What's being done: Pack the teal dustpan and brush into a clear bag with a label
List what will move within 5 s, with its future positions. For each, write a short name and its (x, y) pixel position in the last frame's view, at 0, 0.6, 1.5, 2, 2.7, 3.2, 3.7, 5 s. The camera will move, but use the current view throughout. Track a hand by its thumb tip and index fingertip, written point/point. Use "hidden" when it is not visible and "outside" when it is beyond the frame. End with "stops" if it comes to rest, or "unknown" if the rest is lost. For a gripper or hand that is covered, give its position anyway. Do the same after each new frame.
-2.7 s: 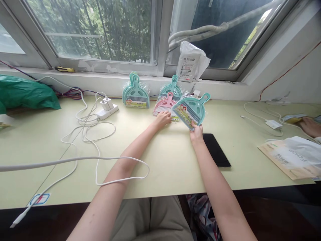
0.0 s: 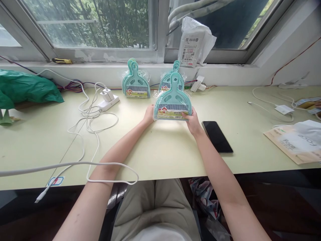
packaged teal dustpan and brush set: (173, 103) (185, 96) (192, 94) (190, 96) (183, 100) (182, 101) (183, 102) (176, 106)
packaged pink dustpan and brush set: hidden (169, 115) (167, 109) (167, 107) (165, 109) (163, 108) (164, 108) (159, 109)
right hand: (181, 113)/(185, 107) (191, 109)/(196, 103) (197, 107)/(201, 102) (195, 108)/(197, 103) (188, 111)/(191, 107) (187, 111)/(191, 107) (189, 111)/(192, 108) (182, 113)/(188, 110)

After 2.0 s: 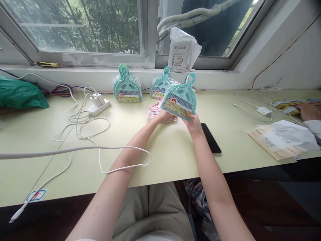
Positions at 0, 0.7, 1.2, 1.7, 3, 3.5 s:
packaged teal dustpan and brush set: (181, 100) (174, 104) (173, 105) (174, 106) (167, 109) (165, 109)
packaged pink dustpan and brush set: (159, 111) (157, 113) (155, 112) (156, 112) (151, 113) hidden
left hand: (176, 114)/(177, 111) (155, 122)/(155, 117) (155, 120)/(154, 117) (154, 119)/(154, 120) (152, 118)/(148, 110) (149, 112)/(148, 110)
right hand: (185, 111)/(187, 107) (179, 114)/(182, 110) (178, 115)/(182, 111) (180, 115)/(183, 111) (174, 116)/(179, 113) (173, 116)/(178, 113)

